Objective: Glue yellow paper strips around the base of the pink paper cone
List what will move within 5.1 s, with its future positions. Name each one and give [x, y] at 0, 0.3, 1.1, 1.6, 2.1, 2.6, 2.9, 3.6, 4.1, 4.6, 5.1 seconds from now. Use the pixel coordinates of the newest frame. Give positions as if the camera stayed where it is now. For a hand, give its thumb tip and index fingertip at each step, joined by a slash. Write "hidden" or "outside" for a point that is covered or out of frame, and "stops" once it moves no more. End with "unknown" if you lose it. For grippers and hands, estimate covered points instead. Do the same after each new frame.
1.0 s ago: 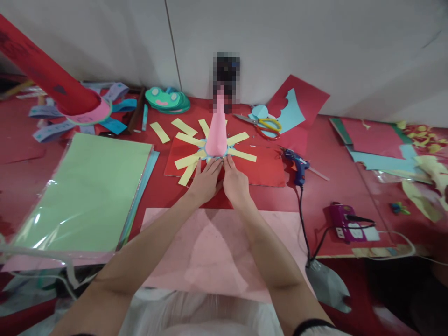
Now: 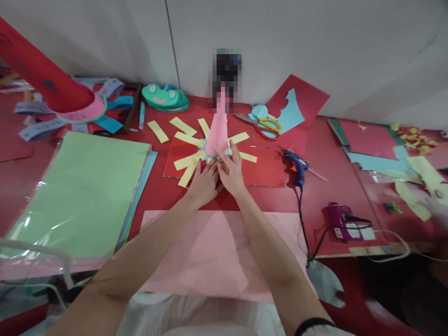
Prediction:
yellow paper strip: [187, 175] [187, 175] [187, 175] [187, 175] [187, 175] [187, 175] [190, 168] [188, 167] [163, 115] [172, 128] [165, 123]
left hand: [222, 180]/[225, 165] [222, 180]/[226, 164] [208, 167]/[215, 161] [195, 160]/[200, 156] [204, 166]/[207, 163] [181, 156]/[184, 156] [195, 173]/[193, 171] [174, 176]/[183, 170] [146, 123]/[151, 109] [161, 130]/[167, 126] [178, 130]/[167, 120]
right hand: [222, 164]/[213, 149] [222, 164]/[213, 148] [241, 164]/[232, 152] [247, 164]/[241, 153] [315, 167]/[312, 170] [295, 166]/[298, 171] stops

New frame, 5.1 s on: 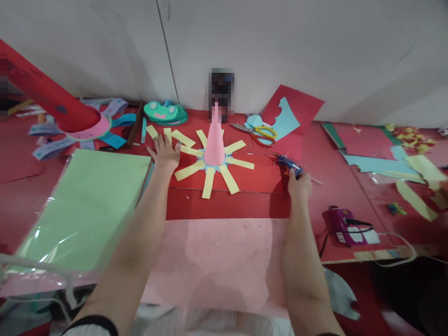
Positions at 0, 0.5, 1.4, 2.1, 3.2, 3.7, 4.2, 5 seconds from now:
blue hot glue gun: [290, 166] [291, 166] [303, 157] [270, 152] [253, 157] [252, 157] [252, 156] [248, 157]
left hand: [178, 142]/[168, 133] [191, 145]/[184, 132] [198, 140]/[202, 127] [218, 173]/[219, 169] [221, 175]/[220, 167] [221, 176]/[220, 168] [223, 177]/[221, 168] [225, 177]/[226, 177]
right hand: [291, 170]/[293, 175] [290, 170]/[293, 175] [300, 162]/[303, 167] [273, 156]/[272, 159] [253, 158]/[257, 164] [247, 167]/[260, 164] [249, 166]/[259, 164] [247, 168]/[256, 162]

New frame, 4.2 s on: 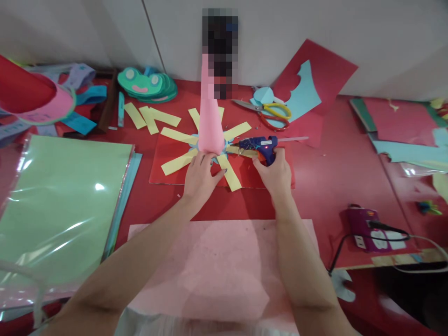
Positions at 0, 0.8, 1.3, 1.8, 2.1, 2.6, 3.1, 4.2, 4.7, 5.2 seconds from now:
blue hot glue gun: [260, 146] [255, 147] [254, 145] [251, 144] [251, 144] [255, 143] [259, 144] [261, 142] stops
left hand: [221, 169]/[218, 158] [223, 170]/[225, 170] [221, 172]/[224, 171] [222, 173]/[225, 170] [221, 172]/[224, 170] [223, 170]/[223, 170] [221, 167]/[217, 162] [238, 187]/[242, 169] [238, 183]/[238, 163] [233, 180]/[235, 162]
right hand: [254, 156]/[266, 153] [251, 159]/[262, 151] [256, 157]/[263, 143] [254, 156]/[259, 142] [256, 156]/[259, 142] [259, 155]/[263, 141] [257, 156]/[267, 145] stops

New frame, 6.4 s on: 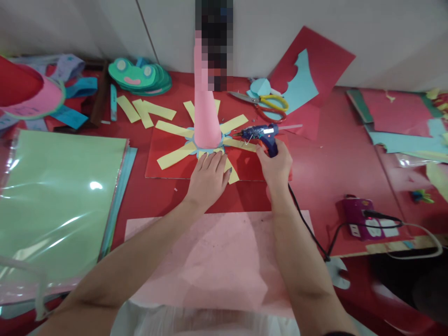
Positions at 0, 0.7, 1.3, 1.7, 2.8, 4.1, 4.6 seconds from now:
left hand: [228, 168]/[227, 155] [229, 168]/[227, 153] [224, 166]/[222, 151] [224, 166]/[219, 150] [229, 171]/[228, 159] [227, 169]/[227, 154] [228, 169]/[227, 154]

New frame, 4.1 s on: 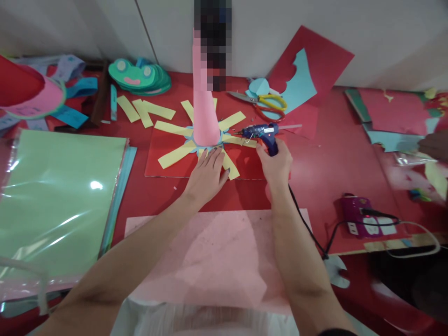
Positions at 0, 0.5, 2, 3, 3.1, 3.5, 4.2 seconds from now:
blue hot glue gun: [262, 133] [261, 134] [259, 135] [249, 137] [251, 137] [257, 136] [255, 139]
left hand: [226, 168]/[226, 153] [227, 168]/[226, 153] [226, 164]/[221, 147] [202, 154]/[199, 146] [200, 152]/[197, 146] [198, 152]/[202, 149] [213, 158]/[210, 155]
right hand: [258, 144]/[264, 140] [258, 145]/[265, 139] [256, 146]/[263, 140] [244, 150]/[255, 143] [246, 149]/[256, 143] [251, 147]/[260, 145] [252, 152]/[261, 144]

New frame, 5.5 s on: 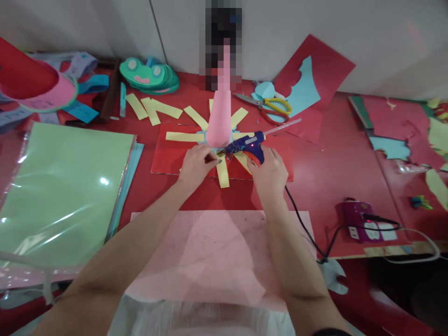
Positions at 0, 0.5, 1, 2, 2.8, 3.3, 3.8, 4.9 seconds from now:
blue hot glue gun: [249, 144] [250, 142] [252, 140] [261, 139] [265, 137] stops
left hand: [217, 161]/[211, 163] [216, 161]/[211, 163] [216, 161]/[211, 162] [214, 152]/[213, 149] [232, 176]/[223, 154] [230, 174]/[225, 153] [227, 172]/[221, 153] [220, 166]/[218, 149]
right hand: [250, 155]/[256, 146] [250, 153]/[257, 143] [253, 151]/[259, 141] [255, 150]/[262, 152] [259, 148]/[265, 153] stops

